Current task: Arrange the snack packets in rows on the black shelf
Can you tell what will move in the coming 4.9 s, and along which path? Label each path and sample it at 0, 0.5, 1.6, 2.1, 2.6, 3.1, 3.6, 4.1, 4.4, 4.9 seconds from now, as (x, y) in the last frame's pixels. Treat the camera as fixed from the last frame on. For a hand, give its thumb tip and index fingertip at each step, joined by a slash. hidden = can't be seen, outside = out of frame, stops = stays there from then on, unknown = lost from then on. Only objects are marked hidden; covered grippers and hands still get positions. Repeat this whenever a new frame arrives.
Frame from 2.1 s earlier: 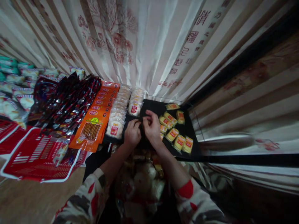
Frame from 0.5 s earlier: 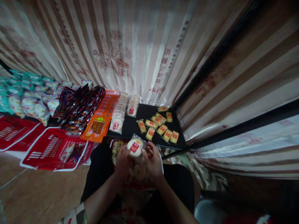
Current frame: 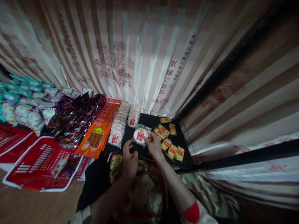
round white snack packet with red label: (141, 136) (132, 125) (131, 125) (131, 125) (131, 125) (131, 125) (131, 125) hidden hidden hidden
round white snack packet with red label: hidden hidden hidden (150, 202) (153, 185) (138, 162) (138, 151) (132, 131) stops
left hand: (135, 151)/(132, 141) (135, 134)/(135, 127) (146, 197)/(152, 199) (143, 201)/(149, 199) (146, 189)/(145, 179) (133, 168)/(136, 159) (137, 166)/(139, 154) (135, 149)/(136, 136) (134, 146)/(134, 134) (133, 149)/(137, 143)
right hand: (144, 137)/(145, 134) (136, 126)/(137, 124) (156, 193)/(151, 185) (160, 204)/(150, 197) (157, 180)/(155, 177) (151, 163)/(148, 156) (143, 149)/(146, 142) (136, 128)/(135, 126) (135, 126)/(135, 124) (143, 137)/(141, 134)

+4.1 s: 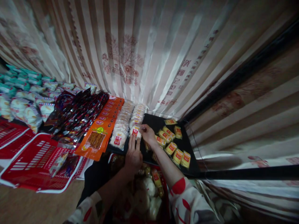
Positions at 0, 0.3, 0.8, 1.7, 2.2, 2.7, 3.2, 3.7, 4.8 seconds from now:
round white snack packet with red label: hidden hidden hidden (140, 216) (139, 208) (148, 193) (138, 188) (142, 155) (134, 136)
left hand: (139, 153)/(140, 138) (137, 149)/(138, 136) (137, 153)/(141, 146) outside (130, 220)/(136, 221) (137, 206)/(138, 209) (135, 182)/(136, 178) (133, 162)/(132, 152) (136, 147)/(137, 139)
right hand: (140, 129)/(139, 128) (139, 127)/(138, 125) (148, 141)/(146, 136) (147, 200)/(144, 200) (144, 198)/(142, 192) (156, 187)/(155, 187) (145, 206)/(142, 203) (144, 156)/(145, 155) (140, 136)/(141, 132)

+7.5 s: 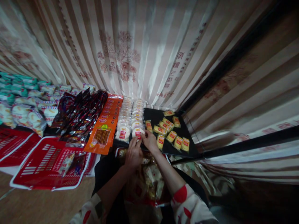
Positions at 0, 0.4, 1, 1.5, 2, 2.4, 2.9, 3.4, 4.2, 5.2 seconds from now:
round white snack packet with red label: hidden hidden hidden (146, 189) (145, 174) (143, 164) (138, 137) (138, 133) stops
left hand: (139, 148)/(142, 140) (137, 146)/(141, 138) (135, 172)/(140, 170) (135, 185)/(141, 178) (139, 173)/(139, 169) (139, 161)/(140, 150) (138, 154)/(139, 142) (138, 146)/(138, 137) (135, 162)/(136, 155) (136, 190)/(138, 182)
right hand: (142, 133)/(142, 133) (141, 132)/(144, 129) (142, 174)/(142, 170) (150, 185)/(147, 180) (153, 175)/(150, 172) (147, 161)/(145, 155) (141, 137)/(143, 135) (141, 135)/(144, 129) (139, 159)/(138, 155) (155, 176)/(157, 170)

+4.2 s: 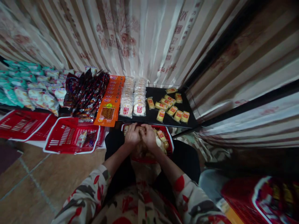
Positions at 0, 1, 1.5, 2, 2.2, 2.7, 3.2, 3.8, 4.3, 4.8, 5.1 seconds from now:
round white snack packet with red label: hidden (152, 145) (155, 139) (143, 136) (141, 133) (144, 134) (142, 124) (140, 116) (141, 112) stops
left hand: (138, 131)/(140, 127) (140, 152)/(142, 147) (149, 145)/(150, 141) (139, 138)/(140, 135) (137, 136)/(135, 131) (139, 134)/(135, 128) (137, 126)/(136, 122) (140, 123)/(143, 117) (142, 120)/(143, 114) stops
right hand: (142, 129)/(141, 126) (156, 144)/(159, 140) (157, 143)/(156, 141) (154, 138)/(156, 133) (151, 136)/(152, 134) (148, 132)/(147, 128) (144, 123)/(145, 125) (144, 114)/(145, 114) (145, 113)/(147, 111) (145, 111)/(148, 109) (146, 114)/(147, 109)

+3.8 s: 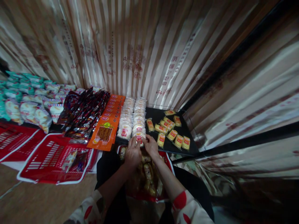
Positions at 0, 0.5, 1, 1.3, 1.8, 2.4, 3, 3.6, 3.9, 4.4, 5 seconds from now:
round white snack packet with red label: (139, 139) (140, 135) stops
round white snack packet with red label: hidden hidden hidden hidden hidden hidden (156, 178) (150, 172) (146, 170) (143, 168) (139, 157)
left hand: (138, 148)/(141, 141) (140, 145)/(142, 137) (140, 143)/(141, 135) (142, 144)/(142, 135) (151, 187)/(157, 181) (154, 197)/(158, 195) (149, 180)/(149, 173) (141, 172)/(144, 168) (137, 173)/(144, 169) (133, 169)/(135, 159) (137, 160)/(133, 158)
right hand: (143, 137)/(143, 137) (144, 137)/(145, 133) (144, 135)/(147, 131) (145, 138)/(146, 132) (165, 183)/(163, 176) (160, 185)/(158, 180) (159, 172)/(162, 175) (161, 162)/(156, 165) (151, 170)/(153, 167) (146, 168)/(147, 158) (143, 160)/(143, 157)

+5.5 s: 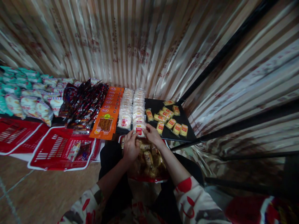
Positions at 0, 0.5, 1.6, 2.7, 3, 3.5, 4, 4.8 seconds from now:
round white snack packet with red label: (139, 130) (139, 128) (138, 122) stops
round white snack packet with red label: hidden hidden hidden (146, 151) (148, 157) (142, 149) (123, 127) (126, 119)
left hand: (136, 141)/(138, 134) (137, 138)/(139, 130) (132, 155)/(134, 149) (134, 155)/(133, 145) (140, 162)/(144, 153) (137, 156)/(136, 150) (127, 132)/(119, 122) (129, 124)/(123, 116)
right hand: (143, 129)/(142, 127) (141, 128)/(144, 123) (140, 147)/(138, 143) (155, 153)/(156, 152) (156, 154)/(157, 153) (147, 150)/(146, 145) (125, 125)/(124, 122) (136, 120)/(136, 112)

